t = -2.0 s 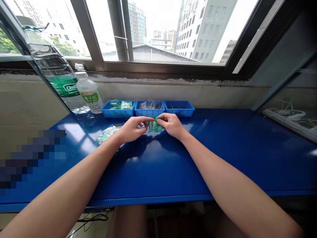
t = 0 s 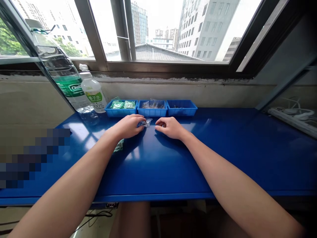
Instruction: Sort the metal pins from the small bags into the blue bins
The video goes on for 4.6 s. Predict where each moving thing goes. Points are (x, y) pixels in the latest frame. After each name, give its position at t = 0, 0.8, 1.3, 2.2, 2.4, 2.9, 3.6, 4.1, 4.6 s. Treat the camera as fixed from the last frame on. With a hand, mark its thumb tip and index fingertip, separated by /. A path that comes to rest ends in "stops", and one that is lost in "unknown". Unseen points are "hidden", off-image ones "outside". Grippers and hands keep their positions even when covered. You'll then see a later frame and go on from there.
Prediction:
small clear bag of pins: (147, 122) (149, 125) (149, 123) (153, 122) (154, 122) (148, 119) (151, 119) (136, 91) (146, 105)
left hand: (144, 126)/(147, 121) (146, 123)/(147, 124) (148, 119)/(148, 121) (151, 125)/(155, 126) (151, 125)/(155, 125) (147, 120)/(146, 115) (152, 123)/(150, 117) (143, 113)/(139, 95) (141, 115)/(142, 109)
right hand: (155, 127)/(155, 126) (155, 127)/(155, 126) (154, 126)/(154, 124) (157, 123)/(157, 128) (157, 122)/(156, 127) (157, 125)/(155, 124) (157, 125)/(155, 123) (158, 120)/(158, 115) (156, 123)/(156, 121)

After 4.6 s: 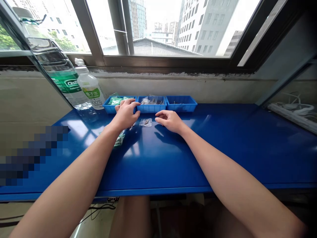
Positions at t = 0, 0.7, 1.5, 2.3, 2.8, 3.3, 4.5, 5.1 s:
small clear bag of pins: (146, 122) (148, 124) (149, 118) (153, 117) (147, 108) (148, 98) (140, 89) (144, 100)
left hand: (140, 111)/(141, 105) (147, 125)/(150, 118) (151, 125)/(153, 113) (149, 118)/(149, 116) (146, 116)/(150, 106) (146, 114)/(146, 98) (146, 111)/(141, 93) (141, 114)/(140, 109)
right hand: (156, 120)/(155, 117) (155, 123)/(154, 120) (155, 126)/(151, 123) (157, 122)/(153, 121) (159, 115)/(158, 117) (159, 116)/(157, 115) (159, 116)/(156, 110) (156, 121)/(153, 118)

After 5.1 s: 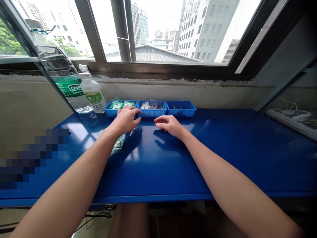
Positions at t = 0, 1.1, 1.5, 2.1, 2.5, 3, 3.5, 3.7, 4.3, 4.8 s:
green bag of pins: (117, 146) (137, 142) (150, 136) (156, 133) (158, 132) stops
green bag of pins: (120, 138) (135, 133) (135, 132) stops
pile of loose metal pins: (132, 132) (137, 130) (144, 128) (146, 130) stops
metal pin: hidden hidden hidden hidden hidden hidden (149, 124) (150, 124) (161, 116) (183, 105)
left hand: (141, 118)/(141, 113) (141, 143)/(137, 120) (151, 136)/(143, 119) (128, 121)/(132, 118) (132, 121)/(134, 120) (133, 122)/(134, 120) (148, 125)/(148, 123) (147, 126)/(147, 124) (141, 122)/(144, 121) (137, 120)/(140, 119)
right hand: (156, 126)/(153, 122) (155, 129)/(153, 126) (148, 142)/(146, 132) (155, 135)/(160, 132) (161, 133)/(155, 127) (158, 131)/(154, 127) (153, 127)/(151, 125) (154, 126)/(152, 128) (165, 116)/(163, 116) (186, 106)/(186, 106)

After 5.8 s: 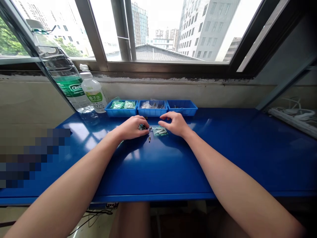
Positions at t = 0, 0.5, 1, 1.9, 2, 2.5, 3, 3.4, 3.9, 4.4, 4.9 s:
metal pin: hidden (150, 128) (153, 125) (188, 104) (186, 104) (195, 106) hidden hidden hidden hidden hidden
metal pin: hidden hidden hidden hidden hidden hidden hidden hidden (149, 129) (151, 124) (153, 124)
left hand: (149, 131)/(149, 130) (150, 129)/(149, 129) (152, 127)/(150, 126) (148, 125)/(148, 124) (148, 125)/(148, 125) (148, 125)/(148, 124) (148, 125)/(148, 125) (148, 126)/(149, 126) (148, 129)/(149, 129) (150, 127)/(151, 125) (152, 123)/(150, 125)
right hand: (160, 122)/(160, 119) (158, 128)/(156, 125) (156, 126)/(154, 128) (190, 106)/(189, 110) (188, 107)/(187, 110) (196, 110)/(195, 111) (188, 106)/(191, 113) (162, 120)/(160, 119) (151, 131)/(148, 132) (153, 123)/(152, 125) (155, 125)/(153, 126)

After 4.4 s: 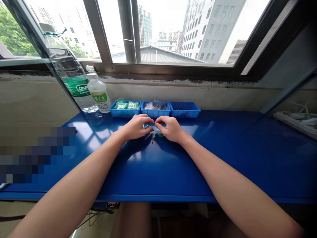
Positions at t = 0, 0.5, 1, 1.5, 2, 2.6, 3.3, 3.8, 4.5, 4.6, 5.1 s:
metal pin: (154, 125) (156, 125) (196, 87) (189, 106) hidden hidden hidden hidden hidden hidden hidden
metal pin: hidden hidden hidden hidden hidden (152, 129) (153, 126) (152, 124) (158, 124) (160, 122) (184, 93)
left hand: (153, 128)/(154, 125) (155, 124)/(153, 126) (152, 120)/(151, 123) (150, 122)/(151, 123) (150, 127)/(152, 127) (151, 130)/(151, 131) (152, 124)/(150, 127) stops
right hand: (156, 125)/(155, 126) (158, 126)/(156, 127) (195, 89)/(192, 88) (189, 107)/(186, 106) (168, 119)/(165, 119) (153, 131)/(151, 131) (156, 126)/(156, 128) (155, 126)/(152, 126) (159, 124)/(158, 125) (161, 123)/(160, 123) (188, 96)/(185, 94)

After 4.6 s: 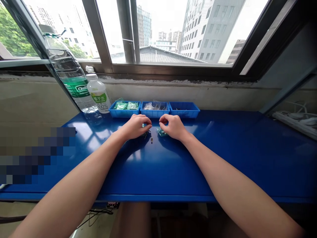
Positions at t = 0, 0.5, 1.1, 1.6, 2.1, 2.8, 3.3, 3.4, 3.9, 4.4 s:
metal pin: (159, 122) (183, 94) (180, 109) hidden hidden hidden hidden hidden hidden hidden
metal pin: (152, 139) (152, 139) (152, 139) (152, 139) (150, 139) (151, 129) (151, 126) (152, 125) (156, 125) (161, 121)
left hand: (152, 126)/(151, 127) (151, 125)/(150, 126) (150, 126)/(150, 126) (148, 127)/(151, 127) (146, 127)/(150, 127) (148, 128)/(152, 128) (152, 126)/(150, 130) (153, 126)/(151, 129) (147, 126)/(151, 127) (145, 125)/(146, 131)
right hand: (161, 123)/(159, 124) (187, 96)/(184, 94) (183, 110)/(181, 110) (154, 132)/(151, 128) (149, 138)/(155, 138) (153, 131)/(153, 132) (153, 128)/(152, 128) (154, 128)/(152, 128) (157, 126)/(153, 122) (163, 119)/(161, 118)

